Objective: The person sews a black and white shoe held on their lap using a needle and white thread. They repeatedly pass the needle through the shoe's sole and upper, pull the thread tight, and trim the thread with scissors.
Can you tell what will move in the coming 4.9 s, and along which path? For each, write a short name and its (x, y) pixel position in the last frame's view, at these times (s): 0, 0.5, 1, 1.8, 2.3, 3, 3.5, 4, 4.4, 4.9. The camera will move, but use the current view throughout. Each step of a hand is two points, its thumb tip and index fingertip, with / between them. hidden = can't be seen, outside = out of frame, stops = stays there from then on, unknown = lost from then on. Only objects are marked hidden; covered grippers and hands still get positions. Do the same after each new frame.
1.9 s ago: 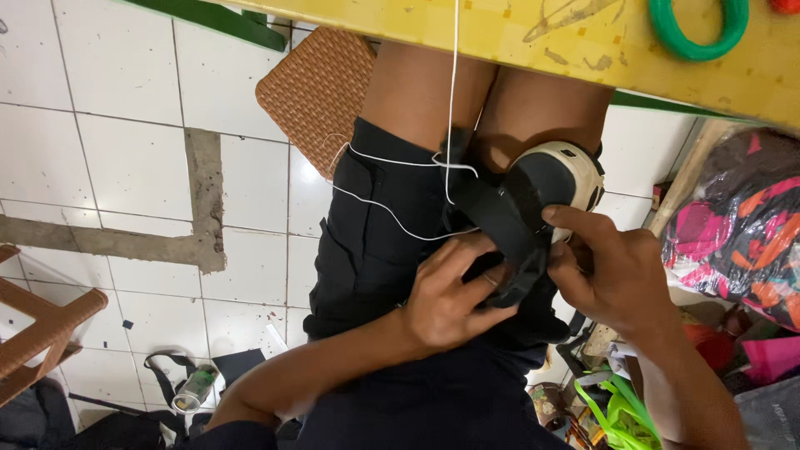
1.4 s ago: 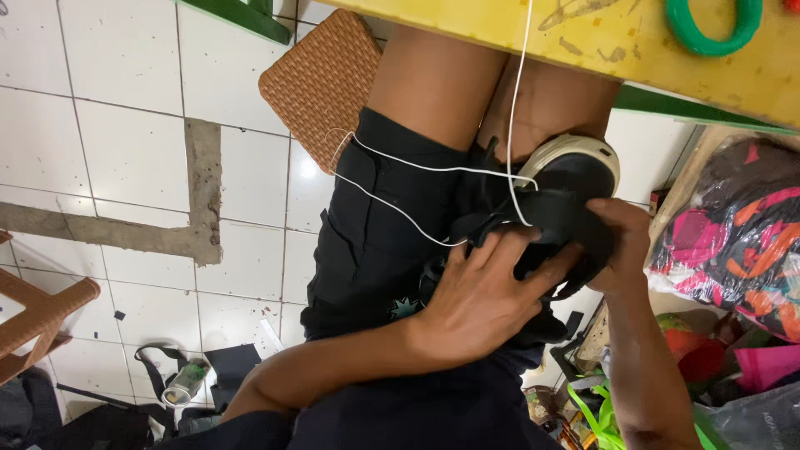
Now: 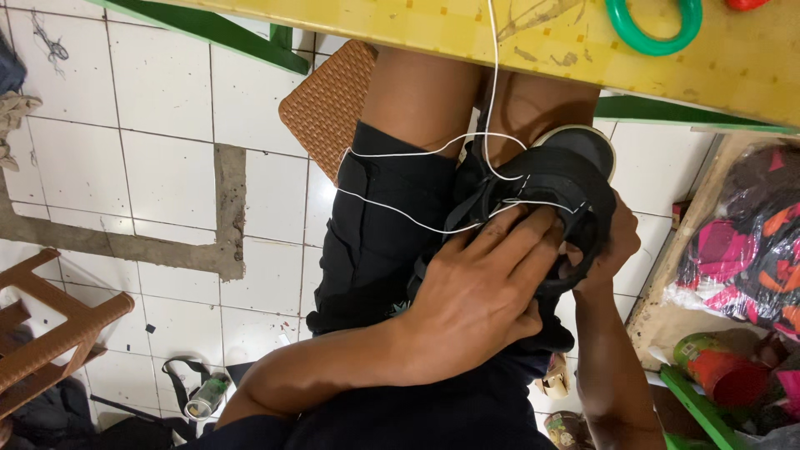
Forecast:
black and white sandal shoe: (550, 200) (555, 195) (552, 198) (531, 214) (526, 208) (552, 215) (520, 226) (478, 229) (485, 225) (492, 225)
sewing needle awl: hidden hidden hidden (573, 231) (585, 224) (597, 216) (570, 257) (500, 273) hidden hidden
left hand: (518, 292)/(558, 233) (522, 292)/(557, 233) (523, 273)/(552, 236) (486, 266)/(486, 268) (517, 255)/(512, 263) (538, 250)/(541, 236) (487, 249)/(495, 257) (425, 224)/(406, 248) (434, 219)/(435, 243) (444, 228)/(472, 217)
right hand: (552, 234)/(592, 181) (552, 237)/(588, 195) (562, 235)/(599, 204) (576, 241)/(581, 238) (563, 228)/(568, 229) (597, 200)/(592, 215) (606, 281)/(602, 283) (519, 316)/(547, 210) (498, 278)/(524, 221) (501, 273)/(538, 219)

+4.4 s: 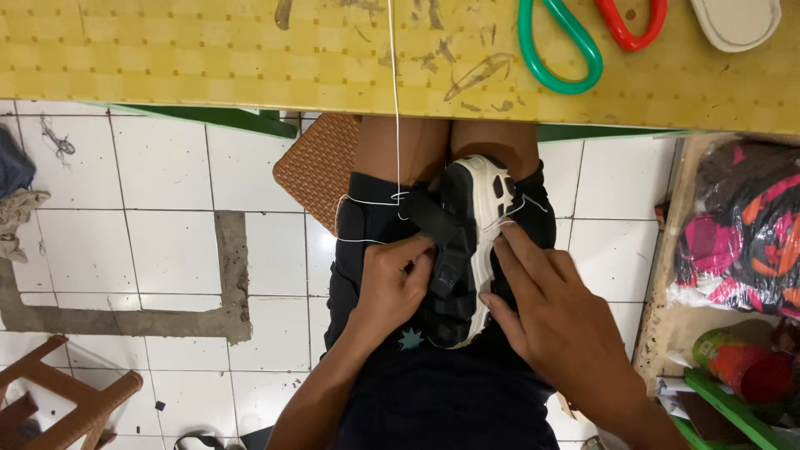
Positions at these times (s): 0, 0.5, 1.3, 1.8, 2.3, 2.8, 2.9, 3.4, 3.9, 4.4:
black and white sandal shoe: (465, 250) (471, 249) (466, 252) (467, 247) (452, 244) (437, 243) (432, 246) (436, 244) (436, 248) (471, 255)
left hand: (421, 251)/(425, 273) (431, 258)/(454, 245) (418, 250)/(437, 261) (414, 250)/(431, 268) (337, 258)/(346, 272) (394, 254)/(400, 278) (387, 256)/(398, 288) (405, 260)/(410, 267) (397, 266)/(414, 270) (348, 299)/(338, 304)
right hand: (484, 296)/(496, 242) (486, 290)/(508, 239) (491, 281)/(513, 245) (461, 281)/(516, 218) (455, 274)/(505, 296) (439, 269)/(461, 252) (434, 273)/(456, 258) (434, 260)/(459, 279) (435, 265)/(461, 280) (462, 282)/(503, 297)

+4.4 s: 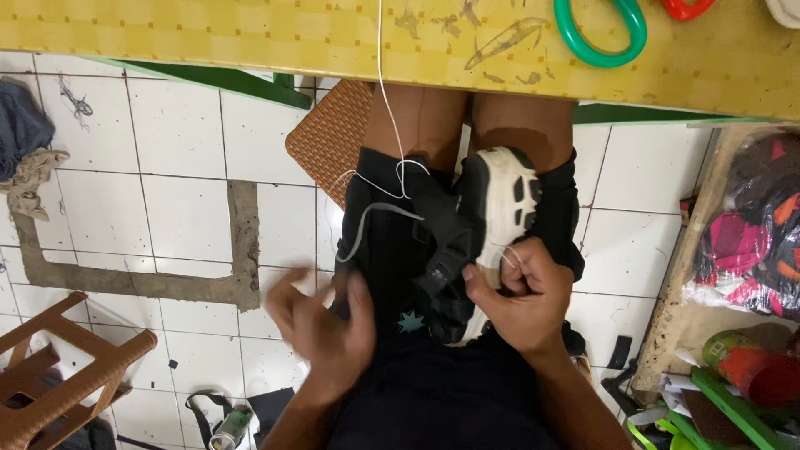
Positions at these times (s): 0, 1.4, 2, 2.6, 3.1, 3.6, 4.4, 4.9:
black and white sandal shoe: (481, 238) (496, 219) (500, 217) (503, 214) (504, 209) (515, 207) (524, 199) (531, 200)
white thread: (369, 210) (391, 203) (391, 203) (391, 203) (391, 203) (367, 210) (359, 206) (366, 211)
sewing needle awl: hidden (514, 232) (517, 226) (521, 224) (530, 235) hidden hidden hidden
left hand: (351, 276)/(340, 280) (504, 310)/(488, 241) (506, 301)/(491, 232) (507, 299)/(494, 235) (505, 290)/(496, 242) (498, 288)/(505, 240) (505, 262)/(521, 222) (510, 270)/(532, 229)
right hand: (471, 265)/(512, 284) (534, 247)/(517, 230) (540, 242)/(521, 226) (545, 243)/(522, 226) (544, 247)/(523, 192) (561, 237)/(533, 213) (548, 234)/(541, 216) (564, 239)/(564, 228)

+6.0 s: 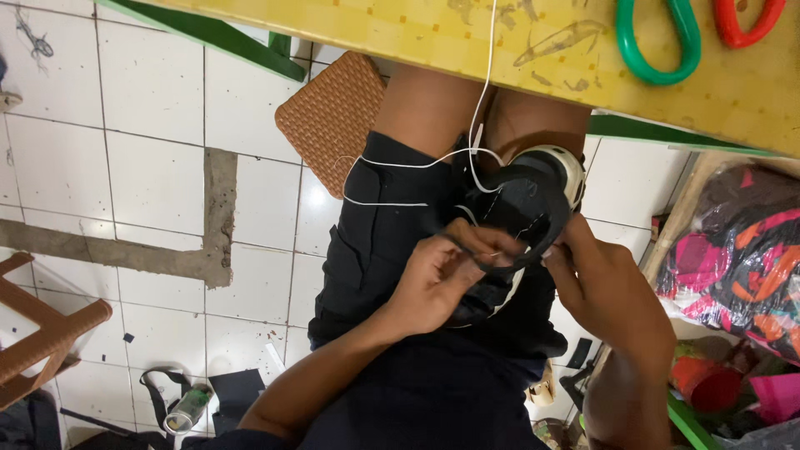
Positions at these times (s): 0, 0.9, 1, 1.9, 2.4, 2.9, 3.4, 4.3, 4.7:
black and white sandal shoe: (525, 219) (548, 225) (551, 226) (549, 229) (517, 234) (525, 240) stops
white thread: (381, 204) (411, 199) (417, 200) (411, 206) (406, 193) (396, 202) stops
sewing needle awl: (550, 251) hidden hidden (606, 258) (552, 250) (552, 269) hidden hidden hidden
left hand: (486, 260)/(489, 263) (537, 258)/(556, 258) (533, 261)/(554, 260) (531, 257)/(538, 257) (473, 229)/(497, 222) (475, 244)/(509, 223) (476, 244)/(509, 224) (486, 252)/(517, 239) (477, 247)/(505, 238)
right hand: (551, 255)/(558, 245) (551, 238)/(560, 241) (550, 234)/(560, 240) (629, 264)/(612, 260) (566, 256)/(557, 255) (542, 306)/(554, 269) (544, 280)/(564, 253) (579, 247)/(587, 240) (598, 257)/(629, 220)

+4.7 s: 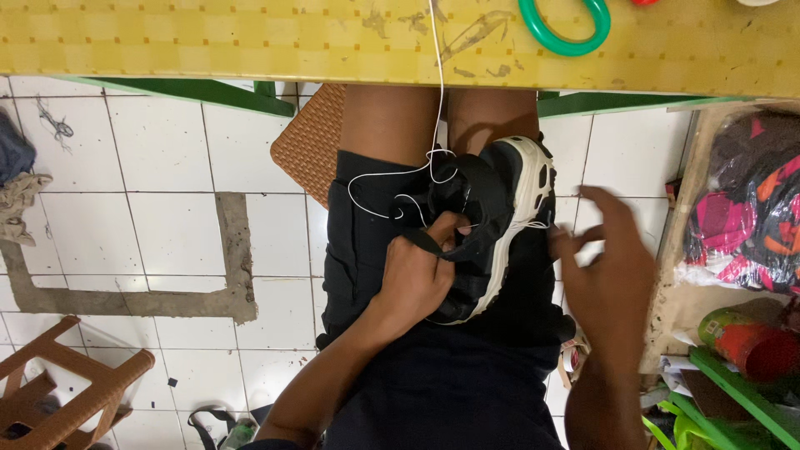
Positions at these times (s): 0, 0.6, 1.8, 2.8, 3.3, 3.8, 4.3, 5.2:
black and white sandal shoe: (494, 225) (479, 219) (489, 217) (478, 219) (493, 218) (492, 207) (493, 204) (501, 198)
sewing needle awl: hidden hidden hidden hidden (574, 225) (496, 237) (504, 237) (514, 237)
left hand: (444, 240)/(469, 227) (406, 208)/(402, 226) (462, 229)/(472, 216) (437, 239)/(423, 223) (446, 222)/(436, 194) (489, 269)/(466, 235) (492, 267)/(470, 233) (496, 262)/(485, 234)
right hand: (564, 230)/(585, 188) (463, 246)/(515, 281) (483, 241)/(501, 240) (490, 247)/(486, 233) (565, 219)/(571, 213) (509, 259)/(501, 233) (517, 255)/(504, 229) (527, 253)/(511, 234)

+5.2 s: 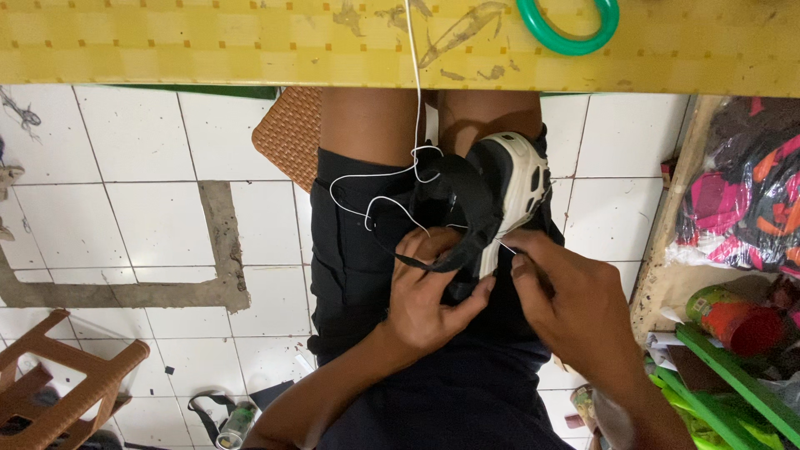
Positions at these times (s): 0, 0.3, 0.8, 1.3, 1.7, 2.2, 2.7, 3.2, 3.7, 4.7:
black and white sandal shoe: (494, 206) (487, 203) (505, 212) (508, 210) (510, 208) (514, 202) (512, 208) (525, 208) (539, 213) (472, 229)
white thread: (346, 209) (346, 209) (355, 215) (359, 214) (350, 217) (362, 213) (367, 218) (386, 217) (413, 230) (412, 203)
left hand: (489, 276)/(476, 247) (489, 270)/(479, 245) (488, 275)/(487, 248) (481, 272)/(493, 249) (485, 272)/(488, 251) (482, 261)/(487, 259) (489, 256)/(509, 246) (499, 260)/(519, 248) (513, 257)/(518, 236) (433, 239)/(463, 227)
right hand: (521, 265)/(504, 243) (525, 251)/(507, 205) (539, 245)/(535, 229) (534, 252)/(553, 235) (556, 247)/(595, 213) (540, 237)/(555, 224) (532, 229)/(537, 234) (528, 206)/(528, 212) (567, 188)/(563, 193) (523, 261)/(515, 259)

